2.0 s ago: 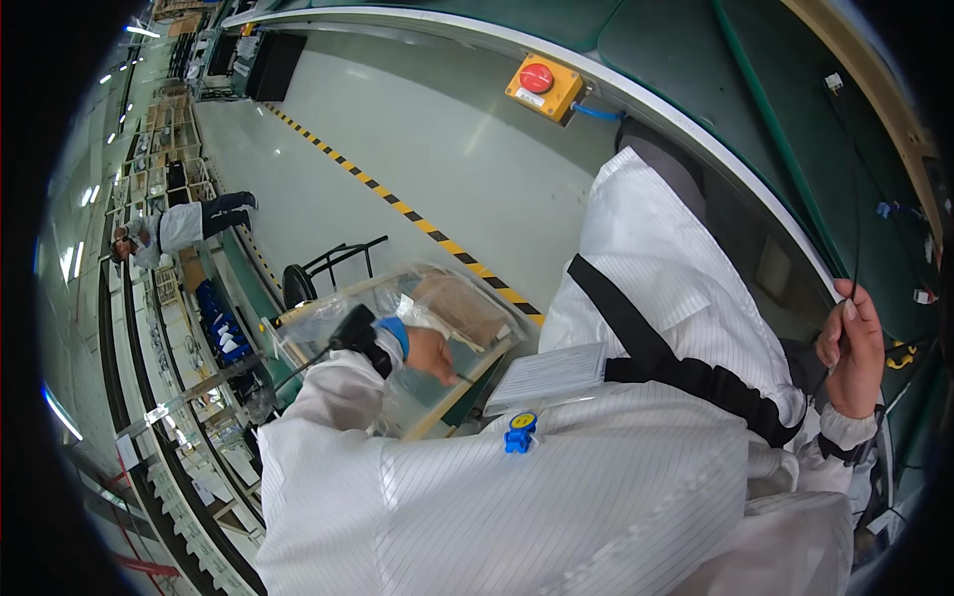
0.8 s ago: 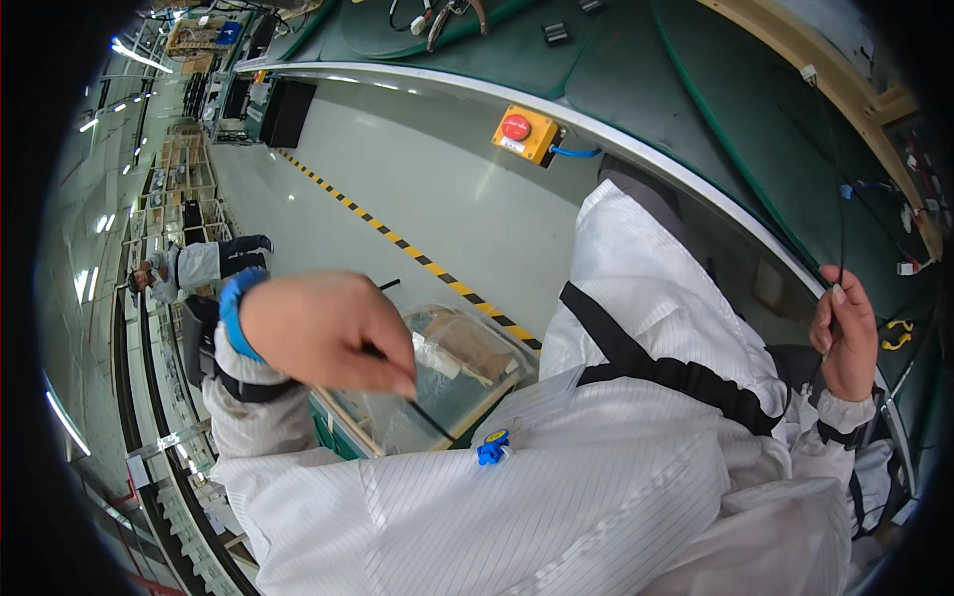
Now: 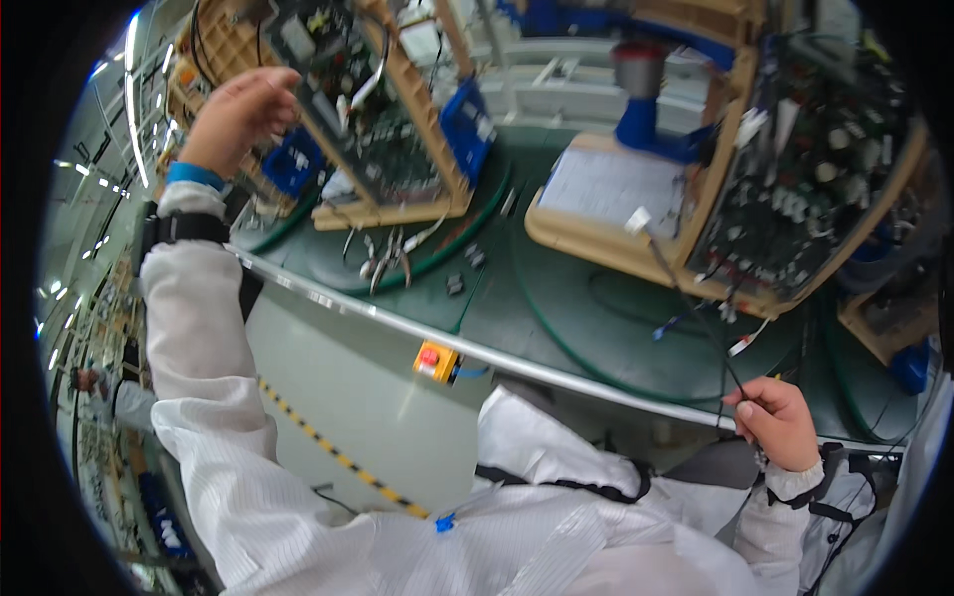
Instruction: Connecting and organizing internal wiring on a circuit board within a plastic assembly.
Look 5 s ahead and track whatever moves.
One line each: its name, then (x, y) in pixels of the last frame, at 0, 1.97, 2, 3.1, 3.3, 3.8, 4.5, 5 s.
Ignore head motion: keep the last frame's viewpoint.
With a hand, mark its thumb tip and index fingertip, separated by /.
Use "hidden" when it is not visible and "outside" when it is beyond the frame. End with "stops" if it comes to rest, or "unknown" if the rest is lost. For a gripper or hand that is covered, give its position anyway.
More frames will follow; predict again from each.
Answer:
black cable with white connectors: (707, 328) (761, 67) (764, 78) (848, 102) (844, 103) (866, 97) hidden hidden
right hand: (741, 410)/(731, 405) (863, 198)/(878, 174) (863, 199)/(877, 175) (861, 223)/(877, 191) (859, 219)/(875, 190) (865, 229)/(882, 195) (866, 215)/(901, 205) (890, 221)/(914, 190)

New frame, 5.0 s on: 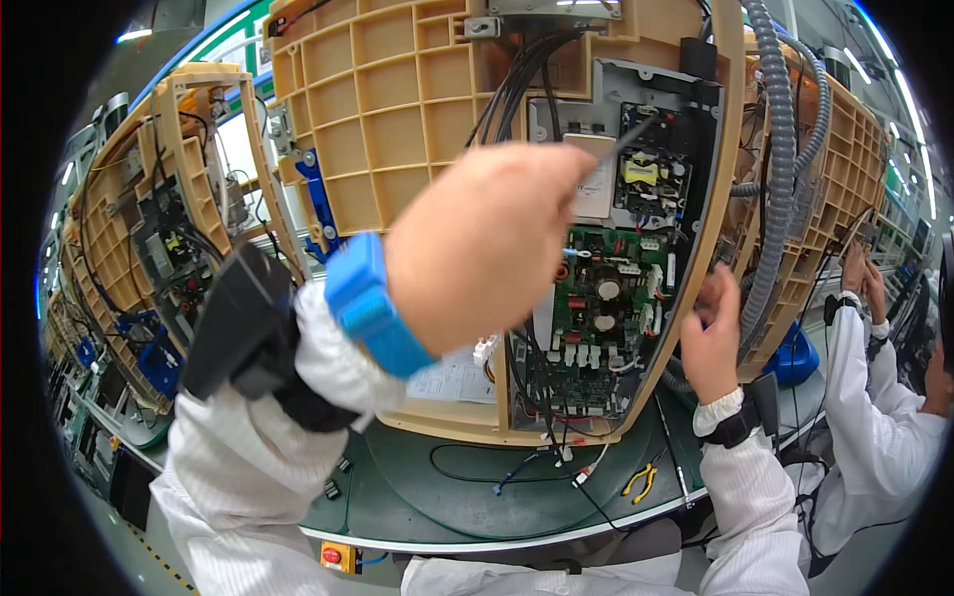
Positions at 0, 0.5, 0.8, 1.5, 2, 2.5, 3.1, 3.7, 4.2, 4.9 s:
black cable with white connectors: (599, 161) (601, 81) (618, 67) (650, 101) (662, 107) (656, 107) (650, 109) (641, 108) (518, 262) (559, 243)
left hand: (562, 208)/(586, 171) (575, 98)/(580, 77) (599, 68)/(604, 59) (595, 112)/(617, 96) (624, 109)/(615, 104) (638, 109)/(630, 106) (617, 116)/(621, 108) (610, 114)/(603, 109) (598, 102)/(587, 93) (601, 96)/(594, 83)
right hand: (693, 311)/(715, 267) (655, 108)/(648, 86) (658, 100)/(659, 101) (677, 100)/(679, 97) (678, 116)/(671, 99) (694, 124)/(685, 116) (677, 126)/(673, 111) (687, 331)/(707, 275) (674, 325)/(673, 293) (669, 322)/(667, 289)

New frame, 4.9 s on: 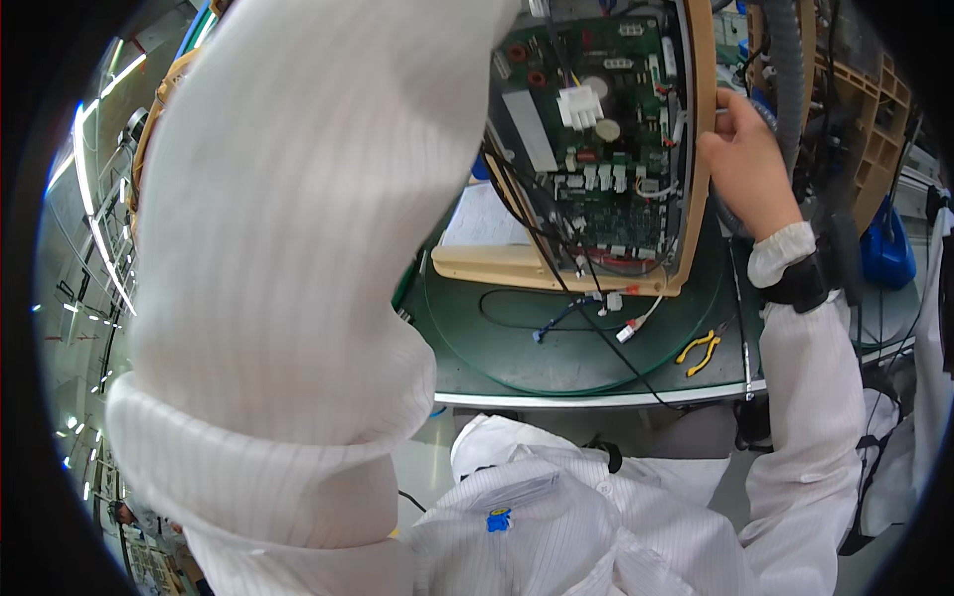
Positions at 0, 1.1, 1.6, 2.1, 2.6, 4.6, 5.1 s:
black cable with white connectors: (563, 60) outside (551, 7) (547, 1) (555, 10) hidden (547, 16)
left hand: outside outside (569, 45)/(557, 34) (579, 23)/(555, 21) (579, 8)/(562, 27) (570, 21)/(557, 28) (579, 29)/(561, 33)
right hand: (703, 134)/(700, 97) (707, 153)/(705, 101) (709, 155)/(705, 98) (707, 150)/(706, 95) (704, 147)/(708, 92) (706, 151)/(709, 93) (710, 155)/(718, 100)

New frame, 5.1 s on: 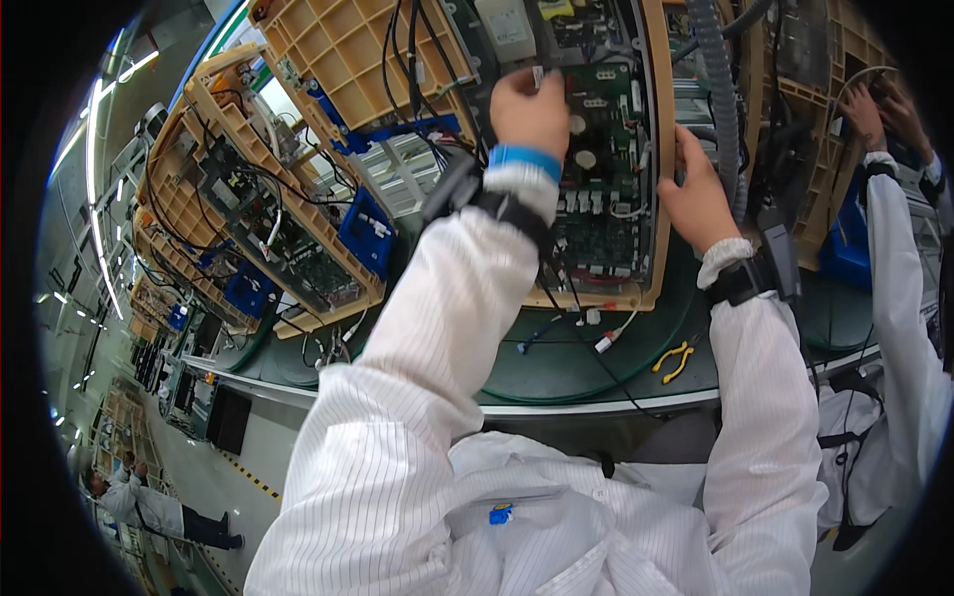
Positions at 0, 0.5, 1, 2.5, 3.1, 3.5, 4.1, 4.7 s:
black cable with white connectors: (538, 60) (548, 46) hidden (585, 73) (576, 86) (583, 83) (604, 62) (560, 58)
left hand: (564, 72)/(549, 75) (566, 91)/(558, 74) (588, 72)/(584, 70) (605, 90)/(606, 69) (600, 103)/(599, 80) (607, 98)/(586, 83) (620, 93)/(607, 84) (605, 153)/(610, 115)

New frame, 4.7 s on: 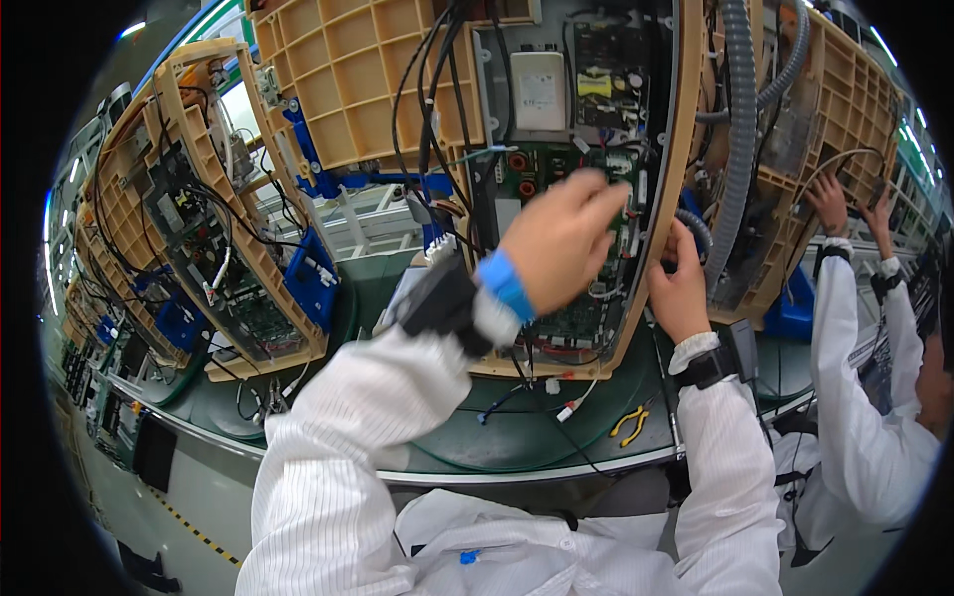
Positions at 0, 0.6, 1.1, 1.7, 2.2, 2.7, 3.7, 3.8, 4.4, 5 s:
left hand: (606, 243)/(619, 206) (443, 419)/(445, 416) (444, 422)/(445, 417) (445, 422)/(447, 417) (443, 423)/(444, 420) (443, 417)/(444, 412) (437, 426)/(439, 421) (436, 427)/(438, 422) (443, 463)/(452, 465) (402, 520)/(410, 516)
right hand: (657, 263)/(665, 218) (623, 188)/(631, 201) (625, 169)/(655, 183) (631, 178)/(638, 168) (629, 175)/(639, 168) (514, 536)/(533, 528) (628, 478)/(627, 480) (632, 474)/(630, 475) (660, 416)/(669, 421) (661, 418)/(668, 427)

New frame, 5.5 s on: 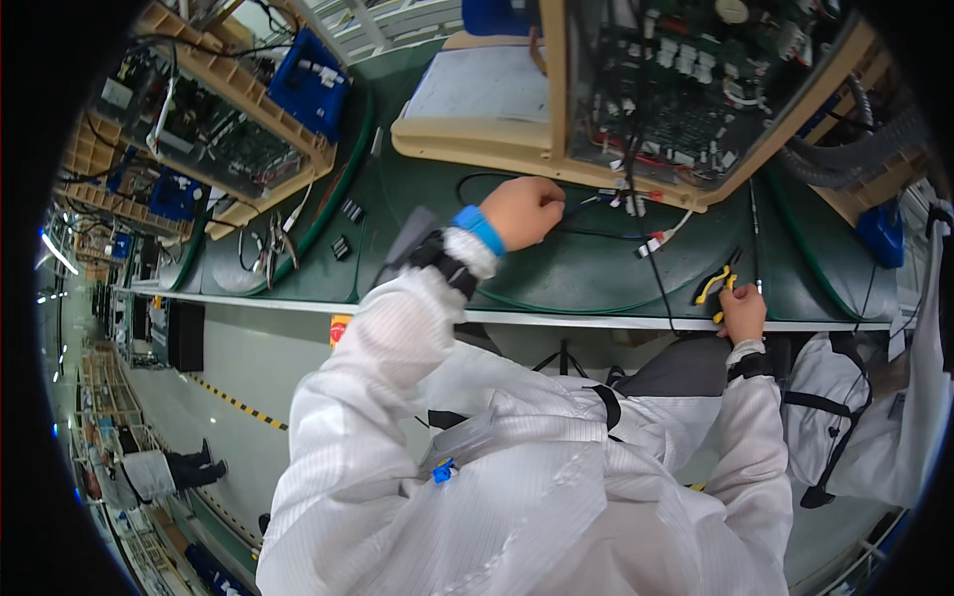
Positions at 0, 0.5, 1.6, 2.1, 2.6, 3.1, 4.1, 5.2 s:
yellow-handled needle-nose pliers: (721, 285) (734, 312) (566, 399) (399, 432) (350, 428) (342, 417) (505, 459) hidden
short wire with blue terminals: (583, 203) (534, 222) (375, 238) (395, 271) (430, 295) (434, 287) (496, 347) hidden
left hand: (560, 208)/(559, 199) (551, 212)/(556, 193) (399, 235)/(428, 219) (408, 240)/(477, 246) (435, 271)/(512, 262) (441, 244)/(503, 249) (496, 347)/(506, 364) (923, 162)/(918, 168)
right hand: (725, 288)/(733, 296) (736, 314)/(731, 310) (630, 383)/(620, 371) (516, 401)/(496, 377) (475, 398)/(454, 394) (497, 376)/(467, 379) (531, 416)/(512, 420) unknown

